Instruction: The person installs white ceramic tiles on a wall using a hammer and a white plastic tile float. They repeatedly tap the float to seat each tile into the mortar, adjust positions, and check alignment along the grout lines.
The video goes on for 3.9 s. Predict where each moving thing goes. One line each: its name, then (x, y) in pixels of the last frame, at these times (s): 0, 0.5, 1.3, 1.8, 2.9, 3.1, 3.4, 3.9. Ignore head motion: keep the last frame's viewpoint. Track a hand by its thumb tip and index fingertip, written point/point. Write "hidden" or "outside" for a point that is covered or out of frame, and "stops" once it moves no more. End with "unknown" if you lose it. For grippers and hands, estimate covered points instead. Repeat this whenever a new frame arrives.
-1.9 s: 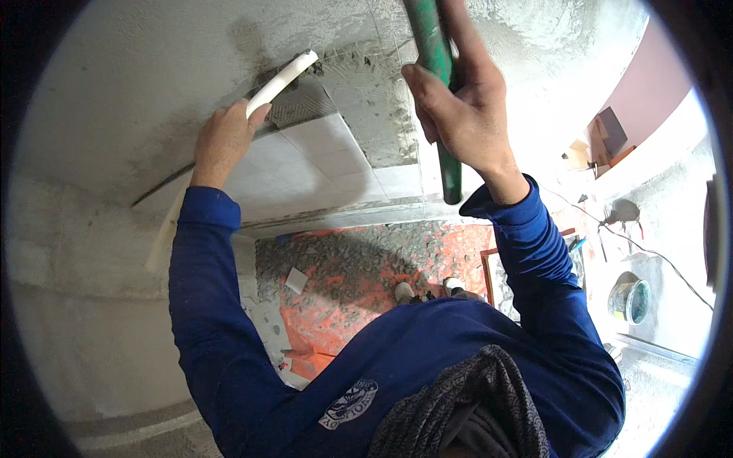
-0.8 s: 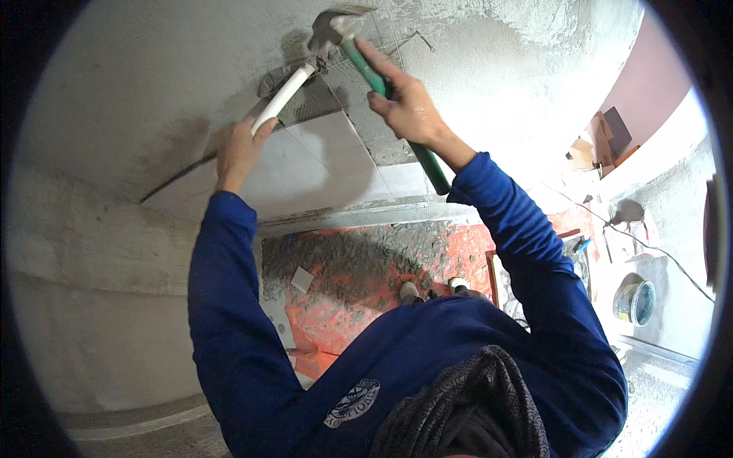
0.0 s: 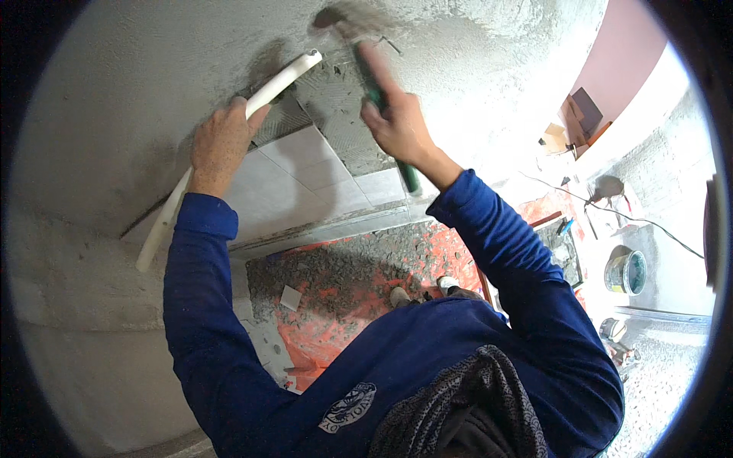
claw hammer with green handle: (373, 87) (371, 76) (381, 64) (365, 87) (400, 54) (380, 75) (463, 116) (461, 102)
white plastic pipe: (252, 105) (247, 105) (247, 106) (255, 126) (260, 100) (258, 103) (258, 114) (288, 118)
left hand: (266, 110)/(241, 117) (261, 109)/(238, 118) (262, 109)/(237, 121) (265, 124)/(249, 136) (273, 103)/(248, 111) (270, 107)/(248, 119) (270, 118)/(270, 134) (298, 121)/(280, 132)
right hand: (367, 95)/(363, 33) (366, 94)/(364, 31) (376, 82)/(390, 17) (368, 112)/(349, 55) (386, 70)/(402, 5) (376, 99)/(367, 36) (441, 148)/(445, 106) (449, 119)/(471, 50)

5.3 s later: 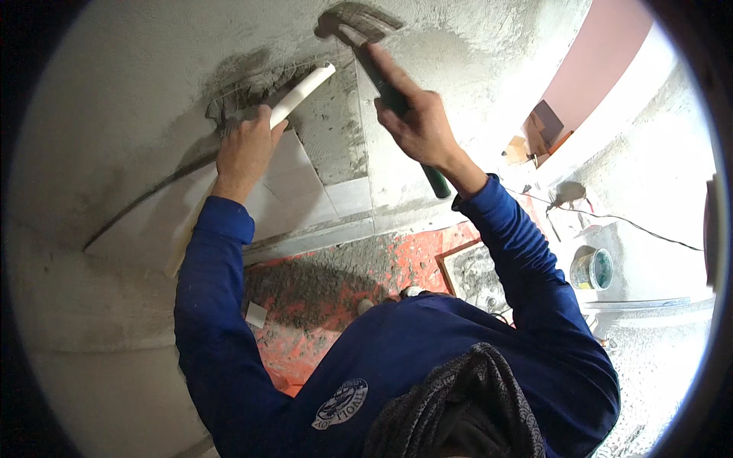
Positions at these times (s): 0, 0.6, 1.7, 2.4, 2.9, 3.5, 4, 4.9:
claw hammer with green handle: (387, 89) (390, 94) (424, 148) (367, 148) (350, 143) (332, 132) (334, 132) (319, 133)
white plastic pipe: (276, 116) (266, 108) (309, 139) (303, 142) (288, 146) (283, 147) (287, 147) (271, 155)
left hand: (283, 124)/(264, 122) (273, 117)/(256, 113) (316, 147)/(302, 150) (313, 147)/(297, 153) (303, 145)/(288, 155) (293, 149)/(285, 172) (297, 144)/(287, 167) (280, 155)/(275, 176)
right hand: (380, 105)/(373, 49) (378, 111)/(372, 53) (392, 161)/(394, 142) (342, 151)/(340, 151) (330, 155)/(330, 154) (326, 154)/(325, 152) (324, 145)/(324, 144) (318, 144)/(317, 144)

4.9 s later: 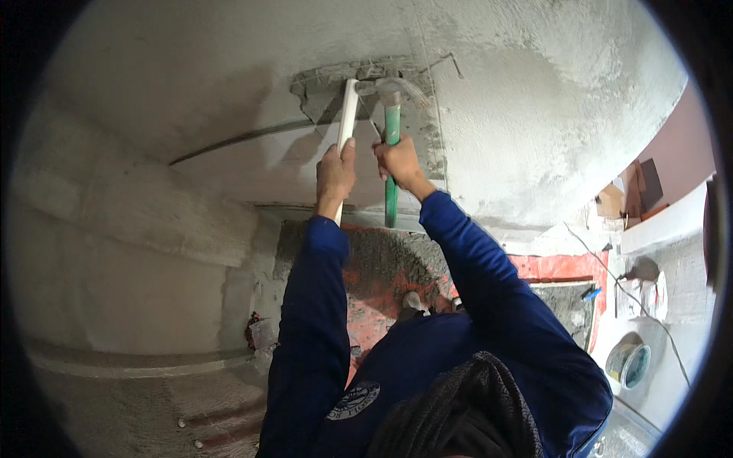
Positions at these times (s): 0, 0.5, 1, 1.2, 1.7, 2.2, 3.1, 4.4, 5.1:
claw hammer with green handle: (392, 131) (417, 135) (397, 131) (395, 136) (398, 149) (419, 159) (377, 126) (378, 132) (387, 147)
white plastic pipe: (345, 139) (343, 140) (340, 142) (342, 141) (331, 146) (326, 137) (326, 141) (323, 143) (310, 137)
left hand: (351, 142)/(346, 158) (349, 145)/(343, 157) (348, 143)/(340, 156) (347, 143)/(340, 158) (334, 154)/(328, 159) (328, 143)/(325, 149) (333, 145)/(326, 155) (329, 146)/(326, 158) (314, 140)/(312, 152)
right hand: (387, 141)/(387, 141) (384, 143)/(382, 143) (384, 142)/(385, 145) (389, 136)/(388, 135) (381, 165)/(384, 163) (381, 167)/(386, 158) (371, 145)/(370, 143) (361, 146)/(363, 144) (360, 156)/(360, 155)

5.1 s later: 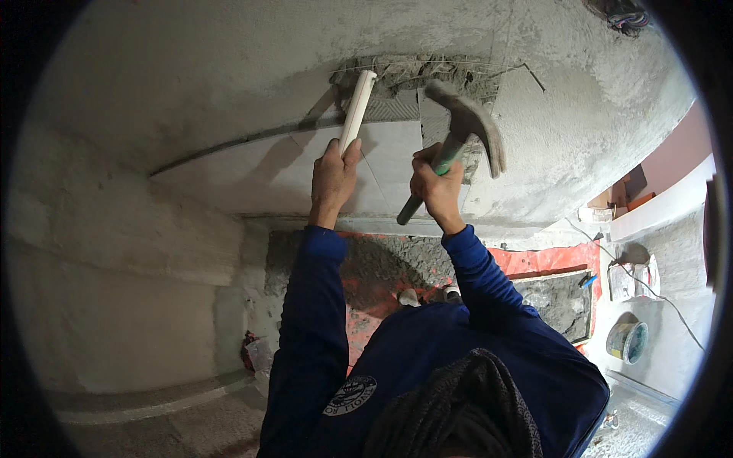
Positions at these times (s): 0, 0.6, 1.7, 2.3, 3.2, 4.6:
claw hammer with green handle: (447, 152) (403, 124) (502, 142) (444, 126) (436, 121) (446, 92)
white plastic pipe: (348, 137) (350, 136) (332, 99) (335, 75) (342, 76) (318, 108)
left hand: (357, 141)/(347, 155) (358, 136)/(356, 158) (342, 104)/(319, 105) (346, 85)/(315, 86) (353, 88)/(319, 84) (326, 110)/(306, 128)
right hand: (415, 161)/(416, 160) (388, 146)/(389, 144) (506, 164)/(475, 134) (441, 122)/(431, 145) (439, 119)/(427, 147) (419, 114)/(424, 95)

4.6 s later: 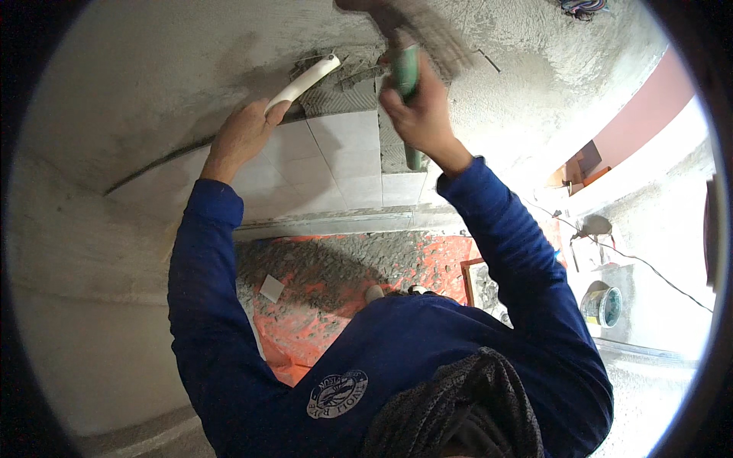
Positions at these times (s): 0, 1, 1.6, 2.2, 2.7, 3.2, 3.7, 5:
claw hammer with green handle: (407, 76) (382, 89) (423, 132) (438, 131) (401, 131) (376, 124) (388, 129) (361, 125)
white plastic pipe: (277, 102) (273, 94) (294, 129) (280, 85) (296, 73) (289, 73) (295, 70) (272, 85)
left hand: (285, 103)/(265, 123) (288, 97)/(266, 112) (299, 130)/(294, 137) (295, 91)/(274, 88) (308, 80)/(285, 72) (300, 82)/(276, 75) (302, 82)/(279, 71) (281, 97)/(260, 89)
right hand: (382, 97)/(385, 80) (378, 105)/(384, 105) (397, 149)/(399, 142) (411, 146)/(410, 139) (376, 133)/(375, 132) (364, 135)/(363, 133) (359, 137)/(361, 138) (350, 134)/(351, 135)

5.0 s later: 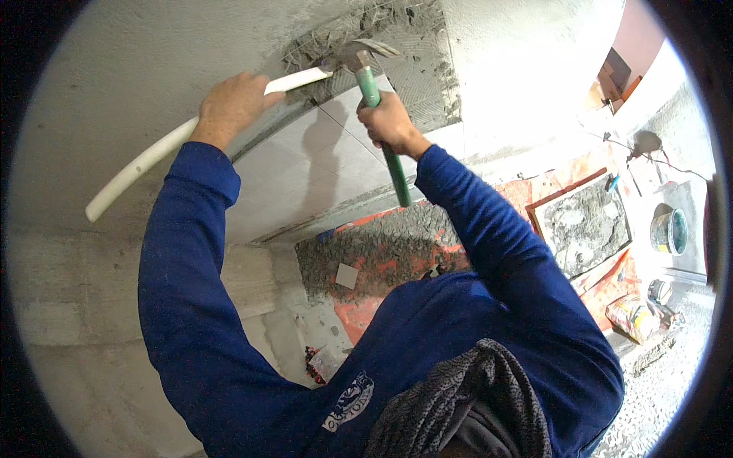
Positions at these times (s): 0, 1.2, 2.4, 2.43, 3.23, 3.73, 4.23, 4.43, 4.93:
claw hammer with green handle: (371, 94) (360, 103) (501, 160) (505, 151) (537, 95) (538, 4) (485, 6) (490, 3) (516, 48)
white plastic pipe: (269, 88) (263, 108) (333, 51) (331, 48) (349, 71) (344, 54) (341, 50) (342, 51) (348, 72)
left hand: (281, 96)/(260, 96) (275, 114)/(252, 117) (347, 55)/(331, 66) (345, 50)/(329, 64) (360, 72)/(350, 101) (356, 52)/(336, 70) (355, 49)/(331, 62) (354, 53)/(330, 67) (357, 66)/(338, 80)
right hand: (363, 106)/(364, 107) (351, 123)/(353, 121) (487, 202)/(491, 188) (496, 189)/(499, 171) (546, 136)/(540, 97) (535, 34)/outside (479, 27)/outside (487, 24)/outside (512, 92)/(522, 32)

